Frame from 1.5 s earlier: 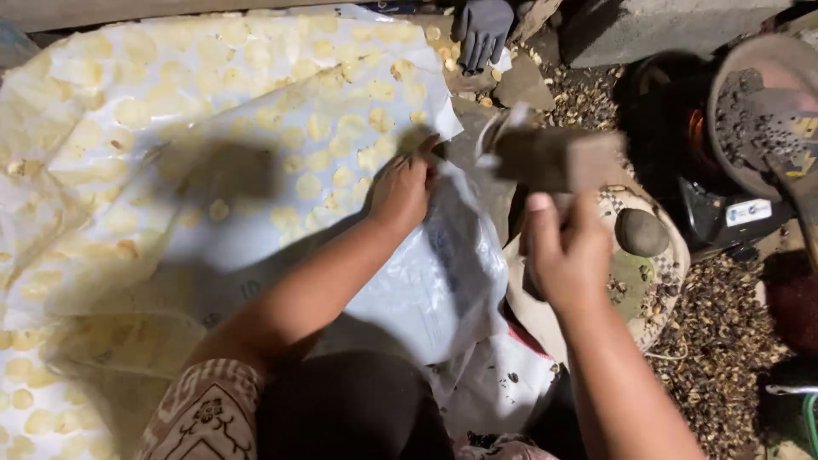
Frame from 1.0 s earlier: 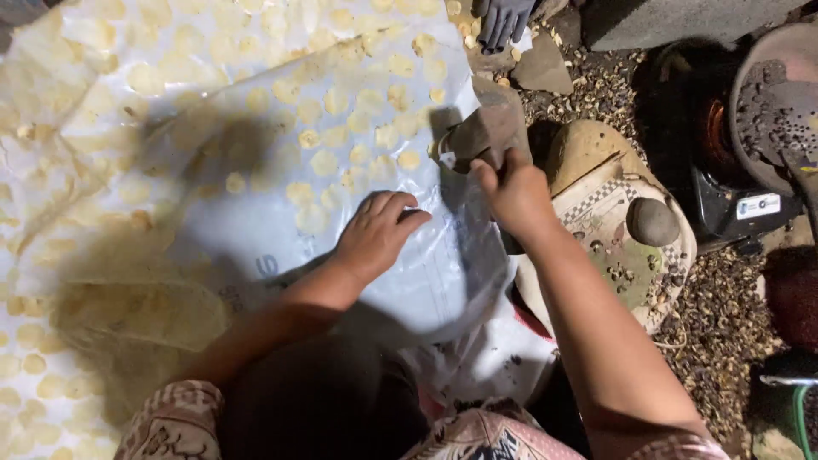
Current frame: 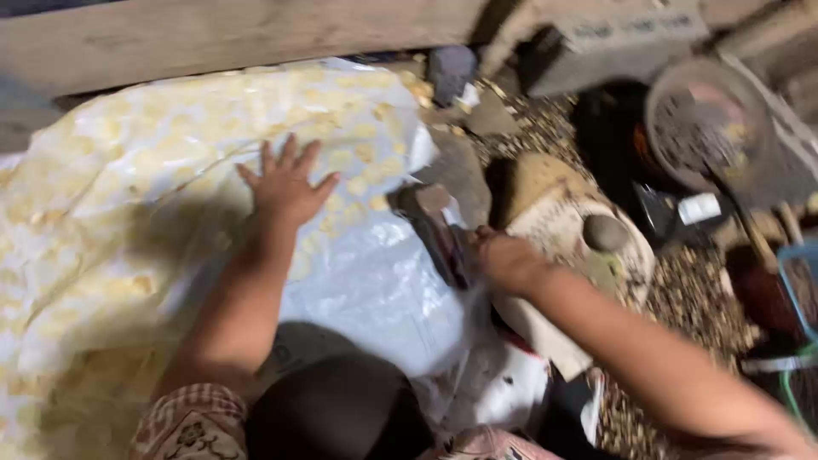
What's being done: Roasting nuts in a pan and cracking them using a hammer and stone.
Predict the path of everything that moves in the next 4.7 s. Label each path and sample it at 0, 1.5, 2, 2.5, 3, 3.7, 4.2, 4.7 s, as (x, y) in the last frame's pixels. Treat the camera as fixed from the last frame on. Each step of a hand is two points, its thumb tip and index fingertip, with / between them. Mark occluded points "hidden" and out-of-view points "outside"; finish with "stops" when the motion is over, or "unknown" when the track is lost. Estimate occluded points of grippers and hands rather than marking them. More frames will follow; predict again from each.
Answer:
wooden-handled hammer: (441, 227) (463, 231) stops
long-handled slotted spatula: (731, 198) (783, 166) (702, 190) (790, 166) (715, 193) (726, 184) (722, 182) (744, 180)
pale blue printed plastic sheet: (339, 249) (597, 287) stops
batch of dark nuts: (690, 134) (797, 131) (724, 130) (794, 131) (742, 131) (773, 122) (768, 126) (795, 129)
left hand: (341, 183)/(319, 147) (438, 361)/(440, 304) (447, 361)/(445, 302) (453, 366)/(450, 305) (463, 368)/(459, 306) (459, 356)/(459, 300) (470, 364)/(468, 305) (486, 370)/(483, 307)
right hand: (467, 267)/(482, 246) (772, 223)/(785, 199) (717, 215)/(707, 208) (785, 222)/(794, 197) (731, 217)/(725, 219) (730, 209)/(733, 209) (729, 212)/(729, 212) (752, 224)/(752, 223)

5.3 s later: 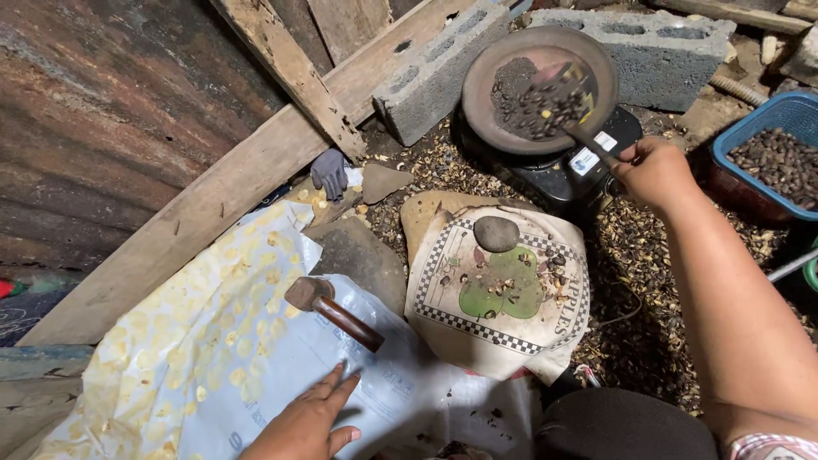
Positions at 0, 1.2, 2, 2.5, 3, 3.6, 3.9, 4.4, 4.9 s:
long-handled slotted spatula: (589, 143) (563, 139) (595, 141) (569, 137) (574, 138) (570, 145) (570, 141) (570, 146) (587, 141)
batch of dark nuts: (539, 106) (526, 91) (557, 94) (533, 87) (538, 86) (526, 107) (522, 106) (525, 103) (532, 114)
left hand: (356, 437)/(355, 377) (361, 428)/(358, 372) (359, 432)/(357, 374) (362, 430)/(361, 373) (362, 432)/(362, 374) (364, 431)/(361, 376) (365, 430)/(362, 374) (366, 431)/(363, 374) (353, 418)/(362, 385)
right hand: (612, 165)/(624, 166) (582, 158)/(585, 159) (610, 162)/(620, 160) (584, 159)/(589, 159) (594, 162)/(596, 162) (597, 165)/(597, 166) (597, 165)/(598, 165) (596, 166)/(598, 165) (625, 159)/(626, 155)

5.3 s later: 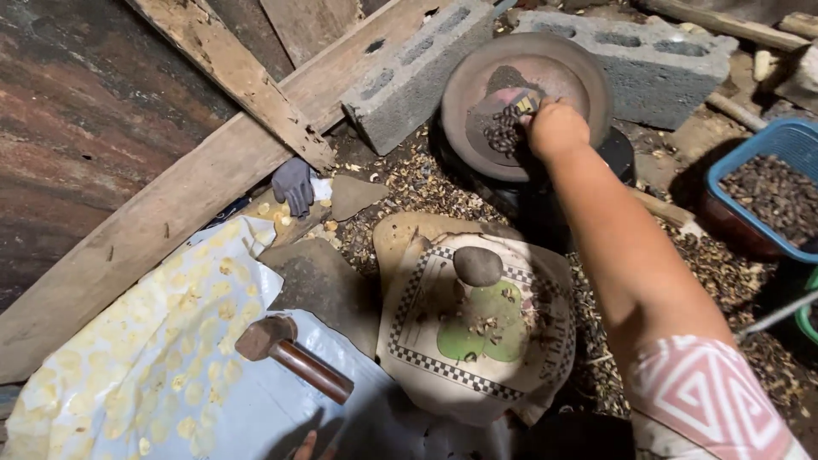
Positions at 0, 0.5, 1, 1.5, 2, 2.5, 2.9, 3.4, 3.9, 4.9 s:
round grey stone: (478, 266) (478, 266) (478, 266) (467, 258) (503, 301) (474, 326) (499, 307) (474, 305) (474, 301) (440, 310)
small handful of nuts: hidden (523, 122) (441, 293) (450, 319) (464, 321) (452, 322) (445, 332) (434, 329) (446, 329) (417, 331)
left hand: (326, 448)/(337, 425) (360, 435)/(363, 403) (410, 289)/(421, 288) (459, 327)/(454, 313) (469, 331)/(456, 316) (452, 323)/(449, 315) (445, 332)/(439, 314) (439, 333)/(432, 319) (443, 323)/(438, 311) (418, 334)/(412, 322)
right hand: (522, 119)/(545, 108) (518, 118)/(522, 108) (450, 277)/(448, 270) (467, 284)/(454, 254) (495, 329)/(497, 292) (470, 346)/(470, 308) (487, 316)/(498, 290) (464, 331)/(461, 298) (464, 323)/(469, 293) (437, 330)/(430, 300)

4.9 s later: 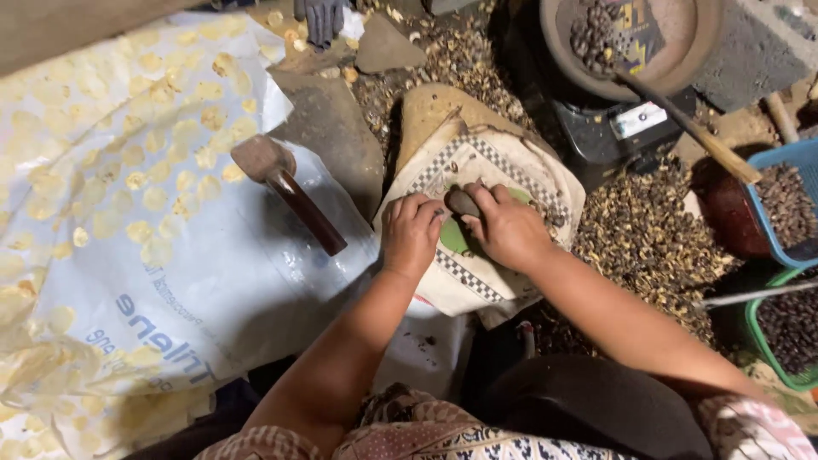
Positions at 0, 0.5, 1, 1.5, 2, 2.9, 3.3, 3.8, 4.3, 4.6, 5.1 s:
round grey stone: (464, 204) (473, 196) (461, 194) (458, 188) (457, 188) (459, 199) (436, 187) (450, 192) (515, 170) stops
small handful of nuts: (442, 215) (454, 213) (438, 202) (439, 201) (439, 199) (437, 201) (447, 211) (459, 222) (470, 234) stops
left hand: (441, 219)/(441, 204) (452, 213)/(448, 195) (439, 209)/(437, 196) (433, 215)/(432, 195) (435, 207)/(433, 195) (437, 205)/(433, 179) (437, 222)/(409, 182) (438, 230)/(417, 187) (430, 271)/(415, 227) (444, 269)/(438, 239) (480, 278)/(485, 269)
right hand: (468, 219)/(471, 186) (473, 216)/(482, 183) (464, 207)/(476, 182) (456, 206)/(460, 172) (460, 204)/(470, 176) (459, 207)/(465, 179) (435, 208)/(439, 176) (451, 208)/(459, 176) (485, 224)/(479, 211) (482, 227)/(483, 215) (485, 269)/(484, 277)

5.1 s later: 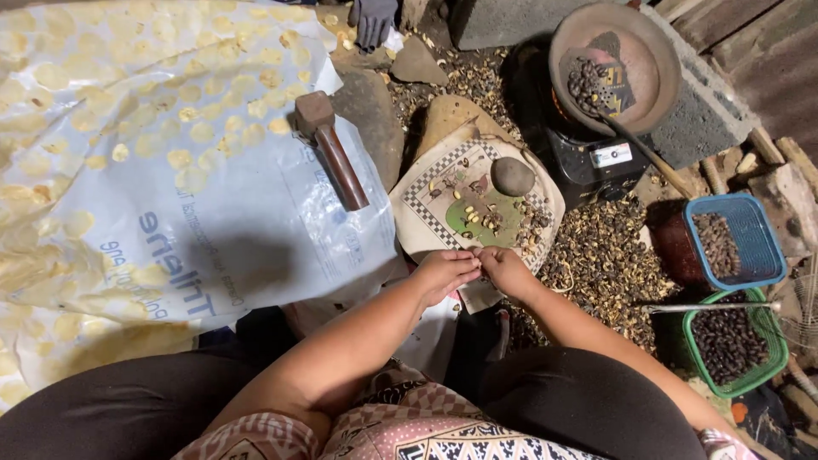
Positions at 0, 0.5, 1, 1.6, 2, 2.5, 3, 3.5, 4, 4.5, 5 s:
wooden-handled hammer: (329, 143) (329, 143) (329, 143) (329, 143) (329, 143) (329, 143) (325, 143) (340, 194) (323, 132) (302, 135) (328, 100)
pale blue printed plastic sheet: (215, 160) (215, 160) (215, 160) (215, 160) (215, 160) (215, 160) (215, 160) (195, 196) (212, 195) (202, 193) (206, 191)
small handful of nuts: (474, 215) (474, 215) (469, 212) (478, 208) (430, 204) (428, 188) (202, 142) hidden hidden hidden hidden
left hand: (472, 264)/(475, 258) (469, 263)/(481, 264) (442, 226)/(453, 227) (430, 191)/(437, 186) (425, 191)/(434, 192) (432, 164)/(442, 170) (210, 126)/(212, 129) (217, 156)/(219, 147) (268, 153)/(270, 145) (229, 171)/(236, 153) (273, 145)/(262, 111)
right hand: (478, 254)/(475, 264) (488, 227)/(492, 218) (487, 215)/(484, 208) (488, 210)/(486, 209) (462, 203)/(464, 196) (462, 176)/(464, 155) (323, 165)/(335, 149) (337, 200)/(360, 183) (315, 147)/(321, 155) (289, 148)/(315, 135) (303, 121)/(308, 138)

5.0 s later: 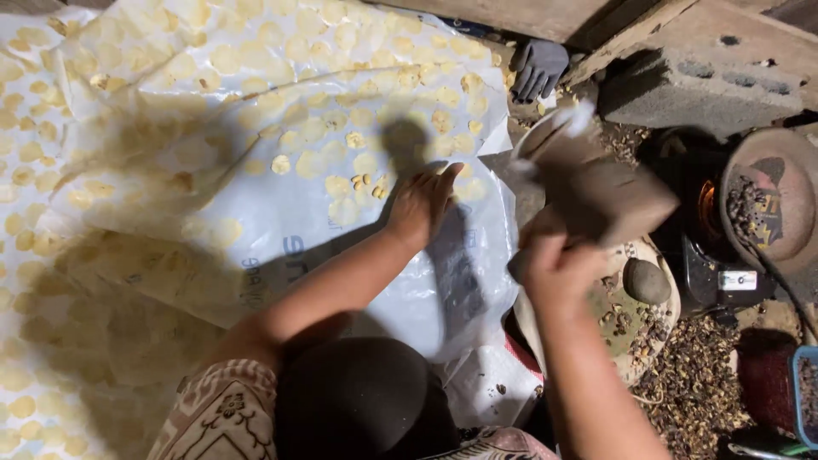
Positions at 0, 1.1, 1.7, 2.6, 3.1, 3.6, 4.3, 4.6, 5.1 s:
wooden-handled hammer: (588, 215) (548, 219) (462, 216) (429, 213) (431, 211) (402, 233) (449, 253) (563, 240) (528, 221)
pale blue printed plastic sheet: (351, 217) (353, 220) (343, 227) (345, 230) (345, 225) (352, 231) (358, 215) (369, 216) (365, 214)
left hand: (447, 199)/(453, 165) (421, 201)/(427, 176) (352, 196)/(350, 188) (340, 203)/(341, 188) (368, 214)/(369, 200) (333, 208)/(329, 188) (347, 158)/(356, 152) (479, 208)/(488, 205) (454, 175)/(471, 162)
right hand: (535, 216)/(526, 230) (504, 222)/(500, 226) (447, 228)/(472, 221) (422, 226)/(445, 214) (427, 228)/(447, 220) (396, 247)/(425, 229) (440, 268)/(464, 262) (552, 249)/(563, 255) (514, 226)/(538, 226)

